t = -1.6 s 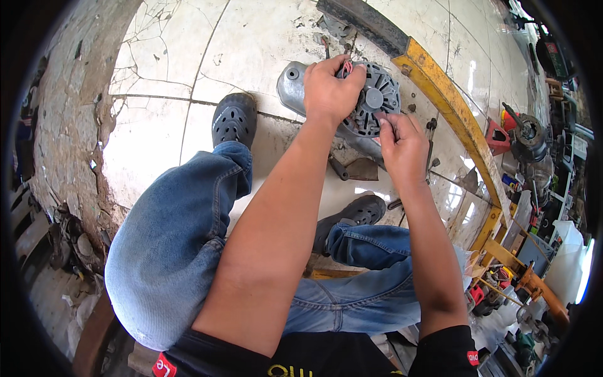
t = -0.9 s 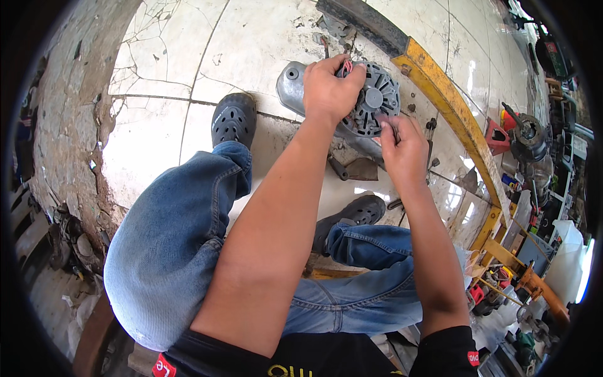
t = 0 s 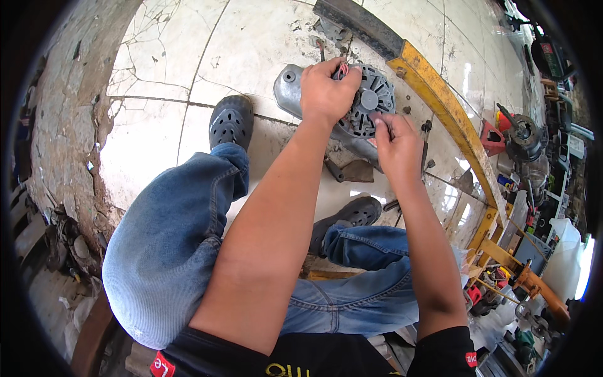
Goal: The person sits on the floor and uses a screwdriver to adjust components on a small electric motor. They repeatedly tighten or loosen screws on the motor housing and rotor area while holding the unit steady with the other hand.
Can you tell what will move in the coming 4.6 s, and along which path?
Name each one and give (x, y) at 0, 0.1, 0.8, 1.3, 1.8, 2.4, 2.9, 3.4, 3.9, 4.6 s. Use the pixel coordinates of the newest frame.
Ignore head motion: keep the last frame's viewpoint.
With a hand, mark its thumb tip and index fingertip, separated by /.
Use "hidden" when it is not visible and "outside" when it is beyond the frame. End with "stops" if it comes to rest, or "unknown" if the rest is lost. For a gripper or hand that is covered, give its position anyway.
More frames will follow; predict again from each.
round gray vented electric motor: (367, 100) (369, 100) (358, 99) (351, 99) (354, 101) (358, 101) stops
folded reddish sandpaper strip: (378, 119) (378, 117) (387, 159) (386, 139) (380, 131) (370, 134) (367, 129) (367, 128) (368, 137) (368, 138)
right hand: (381, 126)/(381, 121) (381, 125)/(381, 120) (387, 148)/(389, 142) (382, 139)/(386, 139) (375, 134)/(378, 129) (363, 153)/(364, 128) (360, 161)/(365, 120) (364, 158)/(367, 117) (367, 167)/(368, 126) (369, 164)/(368, 124)

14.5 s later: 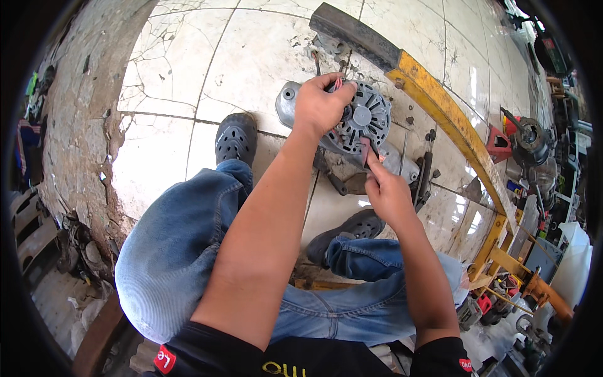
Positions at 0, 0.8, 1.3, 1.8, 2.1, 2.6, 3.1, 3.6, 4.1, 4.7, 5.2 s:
folded reddish sandpaper strip: (367, 149) (369, 156) (378, 166) (362, 153) (368, 152) (376, 146) (374, 147) (371, 153) (377, 144) (376, 152) (376, 152)
right hand: (373, 184)/(367, 150) (376, 181)/(366, 147) (388, 194)/(378, 163) (359, 184)/(361, 148) (355, 183)/(368, 142) (359, 180)/(378, 139) (358, 178)/(375, 137) (355, 183)/(374, 142) (368, 174)/(375, 137) (371, 179)/(375, 143) (368, 179)/(374, 144)

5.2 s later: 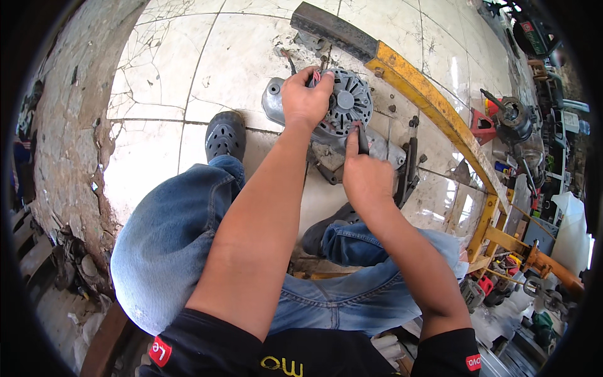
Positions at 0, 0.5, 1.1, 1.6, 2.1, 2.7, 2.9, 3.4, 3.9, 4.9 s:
folded reddish sandpaper strip: (361, 136) (364, 132) (378, 130) (352, 141) (370, 128) (367, 131) (365, 135) (377, 127) (361, 139) (364, 135)
right hand: (356, 162)/(359, 129) (363, 160)/(363, 127) (365, 163)/(373, 127) (340, 169)/(359, 130) (347, 152)/(377, 120) (350, 155)/(376, 121) (345, 163)/(370, 126) (352, 153)/(383, 119) (343, 165)/(371, 129) (345, 159)/(373, 125)

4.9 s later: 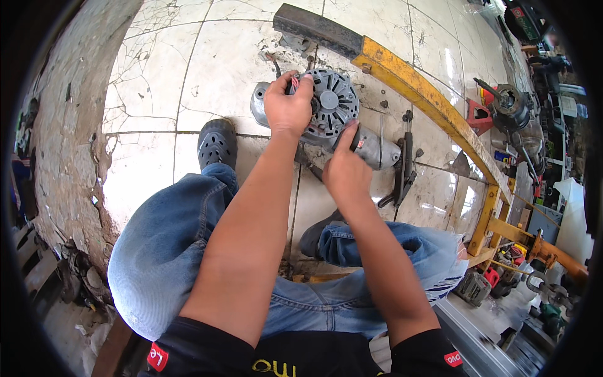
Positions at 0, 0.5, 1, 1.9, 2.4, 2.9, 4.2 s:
folded reddish sandpaper strip: (355, 135) (356, 132) (357, 129) (345, 137) (343, 135) (357, 132) (366, 139)
left hand: (309, 79)/(297, 78) (311, 76)/(299, 75) (306, 79)/(296, 78) (304, 79)/(294, 78) (302, 79)/(294, 77) (306, 79)/(298, 77) (328, 69)/(311, 70)
right hand: (338, 160)/(364, 124) (338, 160)/(363, 123) (337, 155)/(363, 120) (331, 161)/(354, 127) (325, 162)/(350, 126) (333, 155)/(362, 122) (358, 160)/(363, 131)

